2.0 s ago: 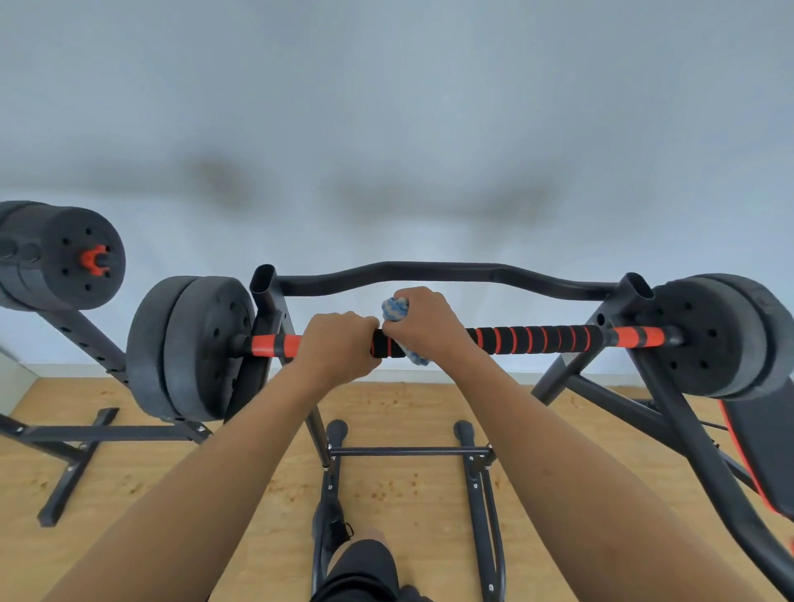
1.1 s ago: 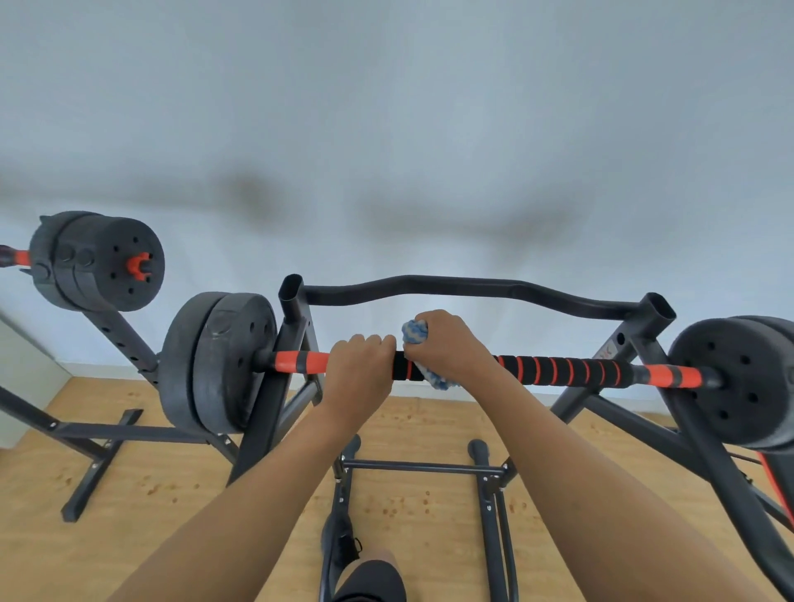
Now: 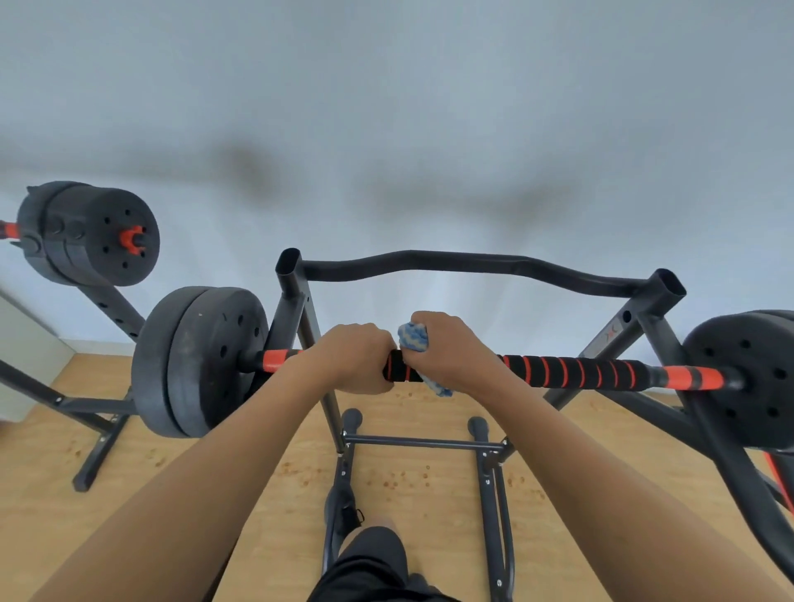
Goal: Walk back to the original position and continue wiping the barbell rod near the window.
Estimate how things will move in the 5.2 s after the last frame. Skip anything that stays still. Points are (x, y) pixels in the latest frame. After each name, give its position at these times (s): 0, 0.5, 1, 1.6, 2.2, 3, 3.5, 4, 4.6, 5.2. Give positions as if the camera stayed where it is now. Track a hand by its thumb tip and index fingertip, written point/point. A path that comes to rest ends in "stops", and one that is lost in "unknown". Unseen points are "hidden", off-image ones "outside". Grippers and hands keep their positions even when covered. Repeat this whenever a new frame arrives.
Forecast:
barbell with black and red grip and gray plates: (479, 369) (485, 378) (483, 391) (490, 408) (488, 411) (488, 404) (492, 402) (492, 388) (486, 371) (485, 357)
small blue patterned cloth: (414, 339) (411, 341) (407, 359) (398, 393) (449, 312) (431, 388) (433, 395) (430, 386) (429, 370) (423, 358)
left hand: (384, 375)/(377, 371) (384, 371)/(383, 364) (375, 395)/(372, 392) (385, 402)/(379, 402) (396, 415)/(386, 403) (393, 421)/(384, 408) (414, 394)/(402, 391) (430, 405)/(403, 375) (416, 382)/(409, 356) (414, 367)/(399, 366)
right hand: (407, 348)/(417, 349) (415, 350)/(418, 354) (399, 363)/(409, 359) (403, 397)/(407, 380) (443, 310)/(449, 306) (438, 392)/(419, 373) (438, 390)/(417, 364) (444, 391)/(423, 353) (442, 371)/(422, 342) (437, 354)/(427, 329)

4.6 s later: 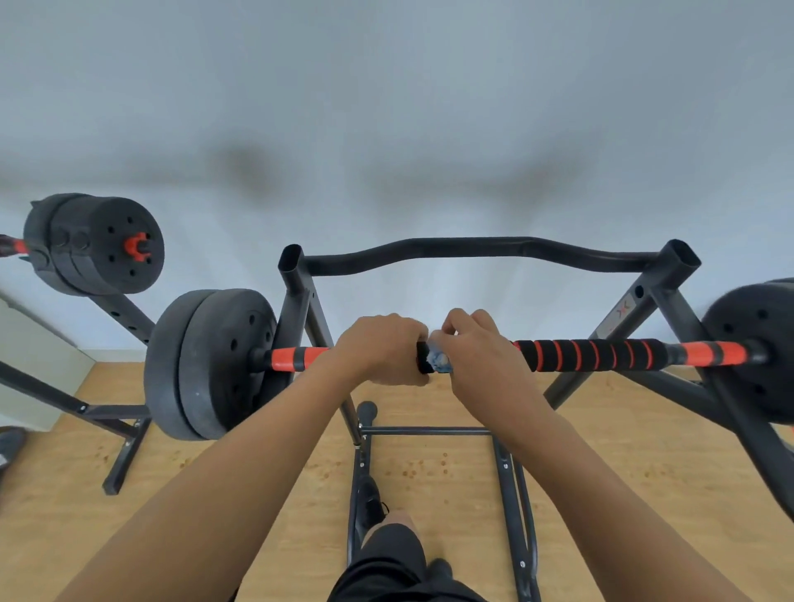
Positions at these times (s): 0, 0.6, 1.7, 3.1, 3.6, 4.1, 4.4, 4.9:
barbell with black and red grip and gray plates: (496, 356) (495, 341) (495, 322) (485, 297) (486, 295) (485, 304) stops
small blue patterned cloth: (438, 359) (432, 347) (439, 320) (437, 288) (442, 284) (439, 299) (442, 299) (486, 322)
left hand: (426, 371)/(418, 346) (423, 356)/(408, 356) (414, 330)/(409, 316) (408, 304)/(399, 301) (413, 302)/(398, 297) (415, 326)/(402, 322) (421, 316)/(407, 311) (422, 314)/(406, 311)
right hand: (451, 359)/(430, 331) (446, 342)/(434, 318) (432, 329)/(431, 303) (447, 289)/(437, 285) (453, 285)/(451, 284) (454, 296)/(440, 297) (458, 301)/(433, 295) (485, 324)/(494, 334)

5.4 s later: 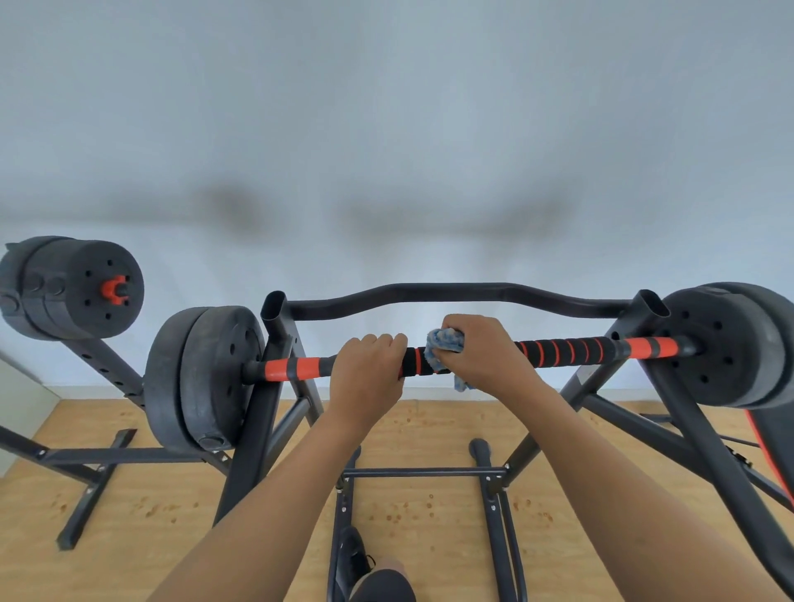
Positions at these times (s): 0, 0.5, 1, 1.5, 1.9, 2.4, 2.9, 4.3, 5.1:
barbell with black and red grip and gray plates: (470, 357) (470, 364) (470, 370) (475, 382) (471, 388) (479, 401) (484, 413) (480, 400) (479, 409)
small blue patterned cloth: (444, 344) (441, 347) (439, 364) (440, 368) (438, 371) (445, 389) (440, 386) (445, 384) (442, 379)
left hand: (392, 367)/(388, 364) (398, 377)/(390, 367) (411, 381)/(390, 377) (421, 398)/(401, 360) (407, 391)/(393, 395) (414, 417)/(397, 414) (430, 433)/(416, 375) (415, 411)/(397, 406) (412, 419)/(397, 401)
right hand: (439, 348)/(449, 351) (434, 352)/(449, 355) (431, 364)/(443, 365) (435, 374)/(445, 375) (431, 376)/(440, 376) (438, 400)/(449, 396) (434, 399)/(442, 393) stops

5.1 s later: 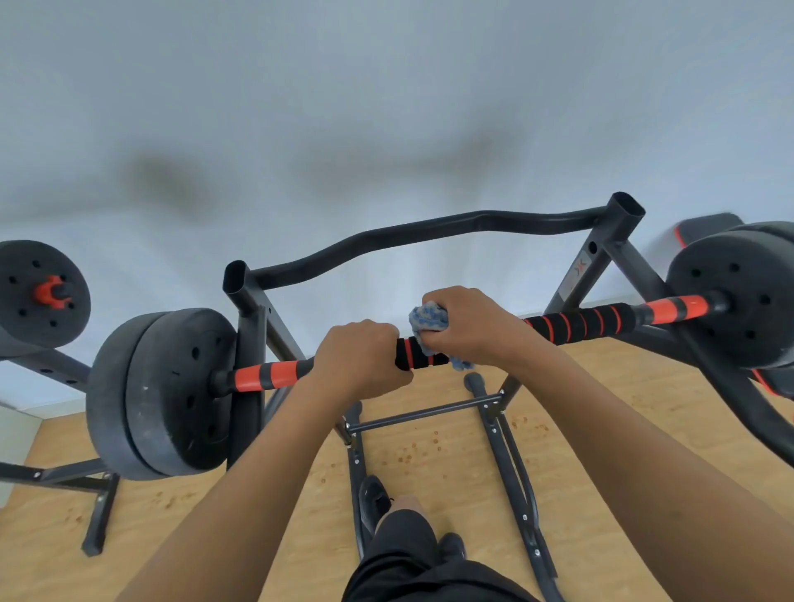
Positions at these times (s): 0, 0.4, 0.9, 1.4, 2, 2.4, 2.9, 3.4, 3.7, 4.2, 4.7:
barbell with black and red grip and gray plates: (471, 343) (477, 349) (477, 342) (474, 328) (469, 310) (466, 304) (463, 296) (459, 296) (457, 291) stops
small blue patterned cloth: (429, 320) (422, 316) (434, 319) (445, 322) (439, 313) (437, 299) (436, 286) (436, 295) (428, 283) (446, 335) (453, 281)
left hand: (407, 366)/(388, 352) (414, 362)/(395, 351) (418, 354)/(393, 357) (420, 354)/(409, 332) (430, 333)/(414, 324) (421, 307)/(398, 319) (414, 315)/(398, 311) (427, 323)/(412, 318) (402, 302)/(399, 304) (413, 309)/(398, 300) (410, 305)/(399, 300)
right hand: (422, 336)/(437, 333) (424, 330)/(433, 326) (434, 320)/(445, 322) (445, 324)/(444, 311) (446, 318)/(442, 298) (450, 304)/(452, 301) (448, 286)/(454, 285) (449, 297)/(441, 290) (448, 283)/(445, 288) (452, 330)/(448, 334) (447, 284)/(450, 276)

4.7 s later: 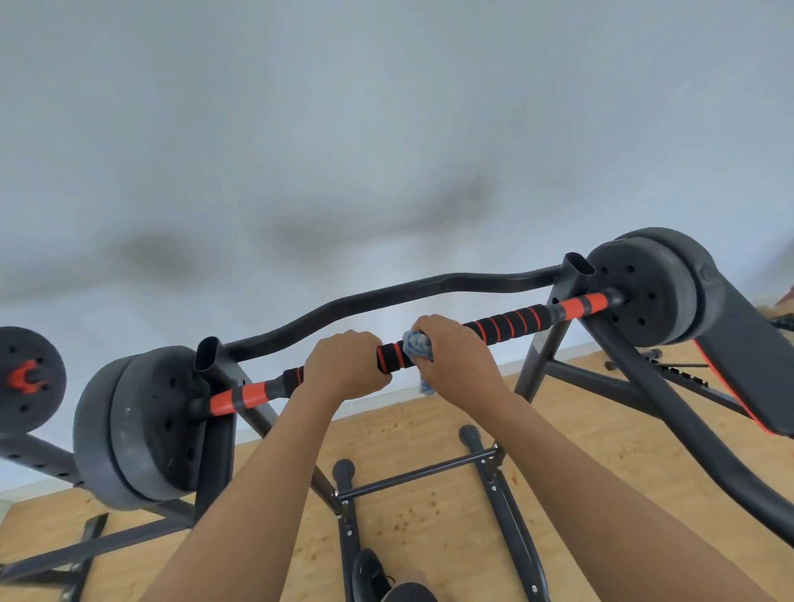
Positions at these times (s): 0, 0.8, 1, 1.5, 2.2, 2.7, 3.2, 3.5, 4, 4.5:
barbell with black and red grip and gray plates: (422, 350) (421, 361) (421, 360) (427, 372) (438, 393) (438, 402) (436, 416) (436, 428) (454, 434) (457, 460)
small blue patterned cloth: (418, 346) (422, 349) (424, 349) (422, 347) (433, 370) (429, 370) (436, 382) (436, 391) (444, 410) (445, 431)
left hand: (381, 369)/(369, 366) (399, 376)/(377, 364) (412, 386)/(373, 380) (407, 386)/(382, 366) (403, 406)/(393, 381) (377, 432)/(371, 428) (402, 442)/(390, 429) (393, 460)/(388, 441) (419, 459)/(399, 460) (431, 482)/(412, 456)
right hand: (412, 350)/(415, 341) (426, 353)/(430, 355) (422, 355)/(432, 354) (425, 355)/(429, 356) (431, 376)/(441, 379) (429, 375)/(437, 378) (430, 391)/(441, 394) (423, 397)/(434, 398) (442, 418)/(456, 417) (447, 437)/(457, 436)

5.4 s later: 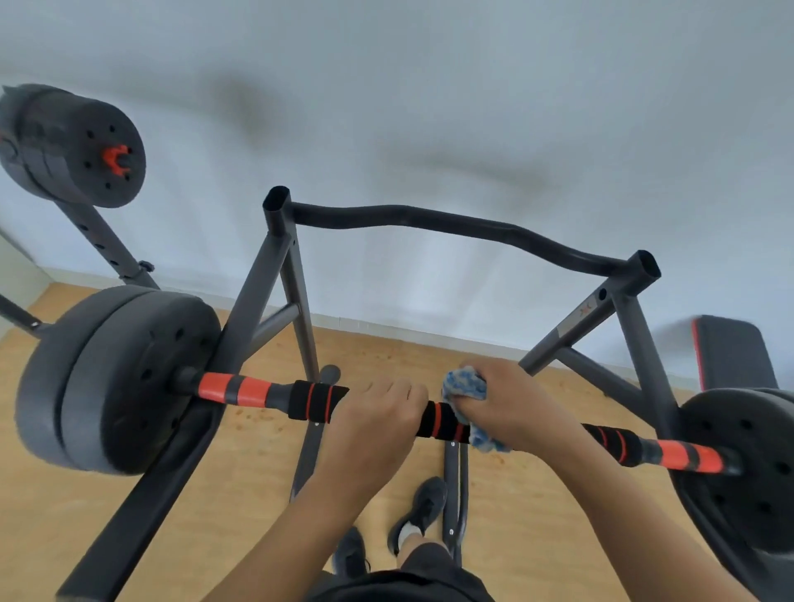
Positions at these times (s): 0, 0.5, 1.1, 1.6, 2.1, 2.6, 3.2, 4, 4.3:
barbell with black and red grip and gray plates: (449, 422) (457, 425) (463, 398) (462, 386) (463, 380) (464, 364) (466, 337) (461, 314) (463, 306)
small blue patterned cloth: (464, 389) (503, 368) (490, 376) (490, 381) (485, 368) (483, 359) (478, 327) (472, 305) (471, 307)
left hand: (401, 411)/(403, 415) (447, 442)/(415, 421) (443, 415)/(448, 380) (459, 407)/(450, 388) (442, 328)/(429, 347) (440, 328)/(429, 344) (450, 312)/(441, 327) (427, 294)/(409, 308) (441, 268)/(418, 294)
right hand: (451, 391)/(462, 402) (491, 373)/(507, 377) (481, 382)/(494, 380) (484, 382)/(496, 378) (477, 369)/(486, 360) (476, 359)/(487, 353) (479, 323)/(486, 326) (482, 305)/(482, 294) (479, 314)/(481, 292)

